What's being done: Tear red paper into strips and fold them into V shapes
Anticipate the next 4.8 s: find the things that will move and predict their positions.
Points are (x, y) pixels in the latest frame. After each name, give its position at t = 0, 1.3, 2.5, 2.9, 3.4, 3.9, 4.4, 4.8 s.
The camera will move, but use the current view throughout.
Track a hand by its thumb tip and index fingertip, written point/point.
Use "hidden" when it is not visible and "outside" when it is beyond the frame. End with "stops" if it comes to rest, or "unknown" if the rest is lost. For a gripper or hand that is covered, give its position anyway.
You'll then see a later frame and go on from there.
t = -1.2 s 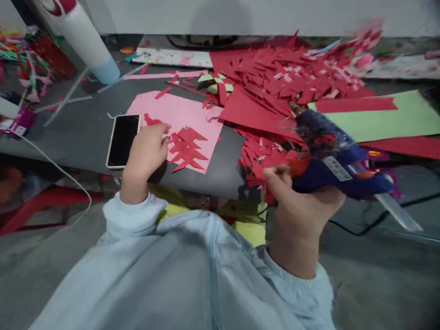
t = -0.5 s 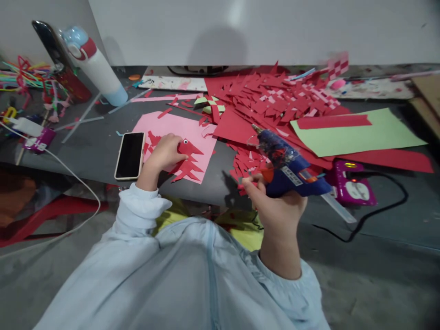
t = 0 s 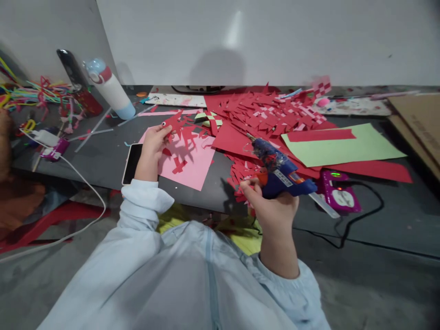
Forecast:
blue hot glue gun: (277, 171) (264, 192) (260, 202) (262, 199) (405, 252) outside (396, 201) (397, 208)
red paper fish with googly eye: (180, 126) (188, 132) stops
left hand: (171, 129)/(173, 132) (227, 218)/(225, 219) (219, 205)/(215, 205) (232, 218)/(232, 213) (232, 225)/(225, 227) (265, 241)/(260, 247) (275, 240)/(267, 247) (265, 234)/(263, 238)
right hand: (242, 180)/(254, 180) (227, 208)/(245, 223) (228, 219)/(244, 229) (231, 216)/(246, 227) (341, 243)/(355, 245) outside (404, 220)/(423, 211) (420, 220)/(427, 219)

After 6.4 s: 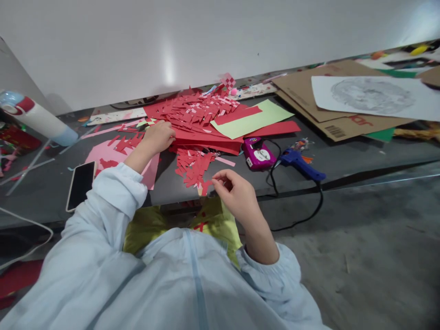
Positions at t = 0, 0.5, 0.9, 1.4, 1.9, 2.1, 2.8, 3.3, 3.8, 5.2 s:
red paper sheet: (196, 136) (200, 122) (199, 120) (189, 136) (191, 147) (188, 153) (189, 141) (156, 93) (111, 127) (150, 187)
left hand: (173, 138)/(172, 141) (172, 104)/(172, 108) (169, 100)/(169, 101) (162, 123)/(160, 129) (154, 163)/(153, 171) (154, 175)/(155, 181) (143, 145)/(145, 148) (99, 67)/(103, 62) (18, 134)/(27, 121) (171, 219)/(177, 217)
right hand: (215, 183)/(214, 183) (218, 185)/(217, 186) (221, 175)/(221, 176) (217, 138)/(216, 138) (238, 172)/(235, 175) (239, 185)/(235, 186) (236, 188)/(234, 190) (240, 191)/(237, 192) (225, 192)/(226, 192) (207, 175)/(213, 178)

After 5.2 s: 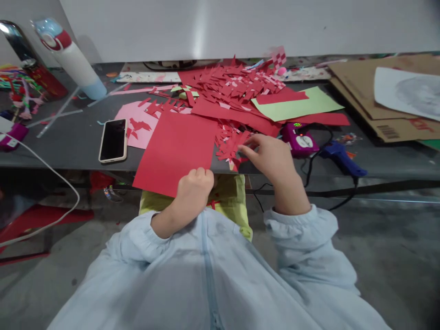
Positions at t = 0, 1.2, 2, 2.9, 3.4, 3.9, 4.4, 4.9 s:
red paper sheet: (177, 151) (179, 144) (180, 138) (176, 125) (178, 135) stops
left hand: (199, 182)/(204, 182) (191, 190)/(199, 176) (185, 177)/(187, 176) (149, 164)/(152, 158) (163, 172)/(163, 173) (161, 169)/(161, 166) (176, 181)/(175, 165) (178, 185)/(174, 167)
right hand: (241, 147)/(246, 152) (211, 144)/(217, 153) (212, 135)/(215, 137) (201, 154)/(201, 158) (200, 169)/(200, 172) (189, 166)/(195, 171) (187, 154)/(194, 157) (184, 154)/(189, 157)

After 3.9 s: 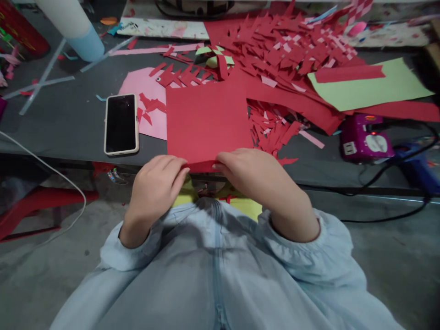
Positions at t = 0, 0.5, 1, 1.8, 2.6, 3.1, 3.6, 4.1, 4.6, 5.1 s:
red paper sheet: (208, 126) (206, 123) (205, 123) (205, 124) (204, 125) (204, 124) (204, 123) (207, 120) stops
left hand: (186, 170)/(184, 163) (200, 182)/(201, 162) (201, 185)/(197, 163) (202, 189)/(208, 174) (200, 184)/(198, 163) (200, 184)/(197, 163) (198, 183)/(196, 162) (195, 182)/(194, 163) (196, 181)/(195, 160) (195, 176)/(194, 155)
right hand: (220, 165)/(225, 171) (215, 148)/(221, 150) (211, 146)/(215, 149) (209, 147)/(217, 152) (209, 144)/(214, 147) (208, 144)/(213, 146) (208, 142)/(214, 143) (209, 137)/(213, 138) (209, 135)/(214, 137) (208, 132)/(213, 134)

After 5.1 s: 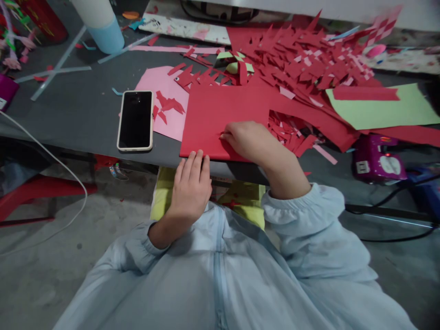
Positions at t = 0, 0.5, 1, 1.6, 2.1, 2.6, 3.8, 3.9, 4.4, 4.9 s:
left hand: (207, 179)/(208, 157) (207, 179)/(205, 158) (204, 177)/(200, 157) (203, 177)/(200, 157) (205, 179)/(201, 158) (188, 170)/(169, 143) (200, 179)/(201, 167) (200, 177)/(200, 168) (195, 159)/(189, 163) (191, 156)/(191, 154)
right hand: (223, 135)/(227, 138) (224, 135)/(227, 137) (224, 135)/(227, 137) (223, 135)/(226, 137) (223, 135)/(226, 137) (234, 143)/(234, 148) (225, 179)/(226, 175) (225, 175)/(229, 176) (227, 159)/(236, 163) (226, 155)/(234, 161)

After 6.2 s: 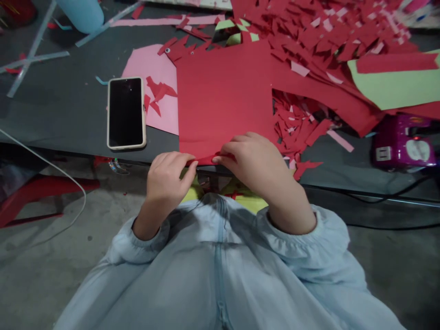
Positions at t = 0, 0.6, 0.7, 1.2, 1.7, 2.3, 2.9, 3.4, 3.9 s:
red paper sheet: (225, 104) (225, 103) (225, 103) (225, 105) (226, 105) (232, 120) (235, 135) (239, 147) (231, 156)
left hand: (194, 163)/(193, 160) (189, 170)/(192, 157) (190, 170)/(193, 158) (191, 170)/(193, 163) (189, 168)/(195, 164) (180, 173)/(187, 165) (184, 187)/(194, 180) (193, 188)/(198, 179) (198, 198)/(198, 190)
right hand: (217, 159)/(224, 161) (218, 157)/(225, 159) (218, 157)/(225, 158) (218, 159)/(225, 159) (235, 162)/(234, 164) (255, 174)/(247, 177) (255, 189)/(247, 188) (273, 200)/(263, 202) (261, 159)/(263, 166)

